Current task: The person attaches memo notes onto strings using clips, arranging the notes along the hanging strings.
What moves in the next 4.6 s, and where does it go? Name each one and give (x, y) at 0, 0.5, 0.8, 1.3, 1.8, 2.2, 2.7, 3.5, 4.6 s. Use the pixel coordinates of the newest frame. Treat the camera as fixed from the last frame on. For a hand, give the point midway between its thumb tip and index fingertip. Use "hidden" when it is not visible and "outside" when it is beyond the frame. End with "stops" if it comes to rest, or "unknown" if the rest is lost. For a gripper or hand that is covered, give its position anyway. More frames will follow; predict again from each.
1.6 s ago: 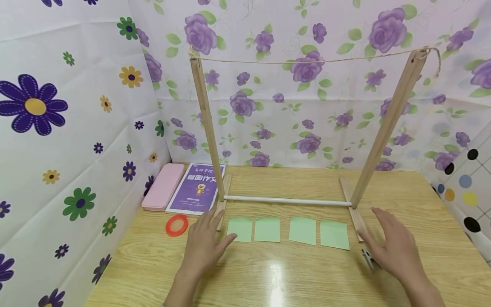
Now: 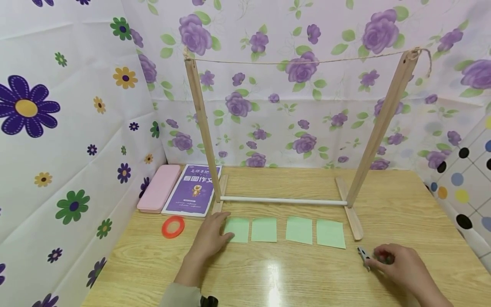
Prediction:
green memo note: (238, 230) (236, 229) (234, 230) (227, 214) (229, 207) (229, 197) (225, 187) (221, 168) (222, 144)
gray clip: (364, 258) (366, 259) (365, 259) (369, 236) (364, 228) (358, 218) (350, 204) (328, 168) (297, 119)
left hand: (230, 221) (230, 227) (228, 227) (222, 213) (220, 206) (219, 200) (214, 191) (210, 172) (209, 149)
right hand: (361, 256) (361, 265) (361, 264) (366, 236) (362, 225) (355, 219) (347, 204) (327, 163) (300, 115)

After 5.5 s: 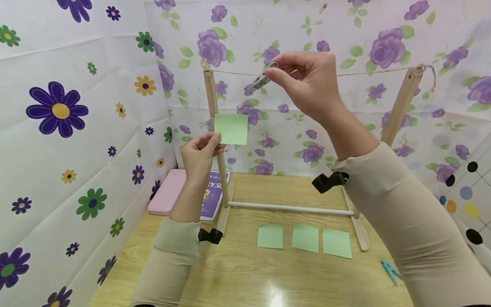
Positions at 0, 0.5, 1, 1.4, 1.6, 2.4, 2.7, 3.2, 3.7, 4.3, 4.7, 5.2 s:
green memo note: (231, 130) (229, 120) (229, 109) (227, 103) (226, 101) (224, 95) (225, 95) (224, 96) (225, 100) stops
gray clip: (264, 78) (245, 60) (233, 68) (230, 72) (229, 73) (227, 73) (226, 71) (225, 74) stops
left hand: (218, 134) (214, 125) (214, 114) (212, 109) (211, 107) (209, 102) (209, 101) (208, 102) (208, 104) (208, 109) (210, 120) (213, 146)
right hand: (266, 73) (243, 50) (228, 56) (226, 60) (224, 60) (223, 62) (220, 63) (219, 67) (222, 69) (242, 57) (257, 87) (278, 125)

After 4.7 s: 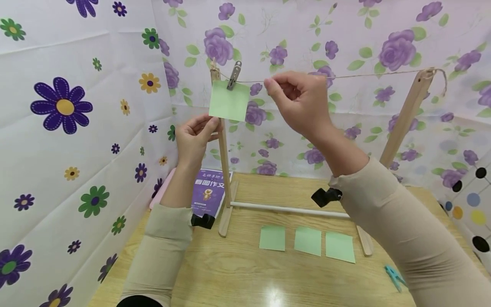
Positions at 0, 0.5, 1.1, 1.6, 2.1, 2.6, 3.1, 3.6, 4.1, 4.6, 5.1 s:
left hand: (215, 119) (218, 146) (225, 178) (231, 192) (236, 201) (243, 209) (249, 217) (253, 220) (260, 226) (260, 230) (258, 235)
right hand: (264, 87) (284, 127) (310, 161) (329, 182) (344, 197) (358, 214) (368, 230) (376, 241) (381, 257) (387, 270) (387, 275)

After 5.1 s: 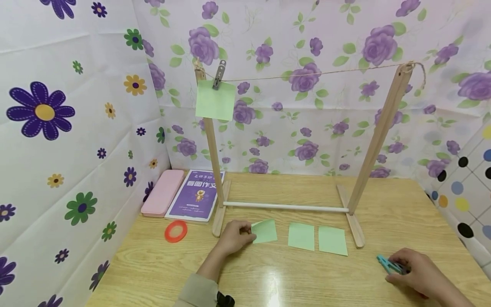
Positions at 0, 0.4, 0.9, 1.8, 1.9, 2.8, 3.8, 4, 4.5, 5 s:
green memo note: (264, 231) (263, 230) (260, 224) (258, 196) (255, 189) (254, 164) (262, 140) (261, 135) (259, 124) (258, 117)
turquoise clip: (388, 264) (385, 260) (381, 243) (375, 219) (374, 215) (352, 179) (311, 123) (305, 112) (278, 83) (259, 71)
left hand: (251, 233) (252, 231) (248, 223) (244, 197) (243, 194) (240, 171) (246, 149) (245, 145) (243, 138) (244, 132)
right hand: (378, 265) (378, 258) (377, 240) (375, 216) (374, 212) (352, 175) (312, 120) (306, 109) (281, 76) (258, 61)

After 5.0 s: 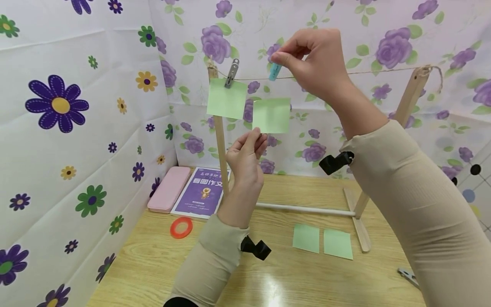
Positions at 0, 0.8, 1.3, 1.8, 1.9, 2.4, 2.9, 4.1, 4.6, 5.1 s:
green memo note: (271, 116) (271, 107) stops
turquoise clip: (275, 70) (272, 75) (273, 78) (270, 82) (269, 82) stops
left hand: (254, 131) (254, 124) (252, 121) (251, 121) (251, 121) (249, 122) (251, 123) (256, 124) (255, 125) (256, 152)
right hand: (272, 60) (268, 64) (267, 65) (263, 73) (262, 74) (261, 74) (262, 74) (300, 92) (313, 129) (327, 173)

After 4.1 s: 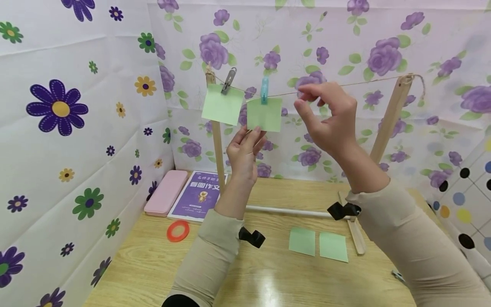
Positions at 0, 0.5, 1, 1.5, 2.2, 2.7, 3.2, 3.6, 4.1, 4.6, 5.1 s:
green memo note: (302, 241) (302, 241) (302, 241) (302, 241) (302, 241) (302, 241) (302, 241) (302, 241) (302, 239) (300, 238) (297, 231)
left hand: (252, 128) (251, 129) (253, 155) (260, 186) (270, 210) (275, 213) (282, 220) (288, 227) (287, 237) (285, 239) (282, 231)
right hand: (294, 97) (307, 133) (322, 176) (337, 203) (362, 224) (379, 237) (382, 249) (376, 260) (388, 278) (401, 287) (397, 269)

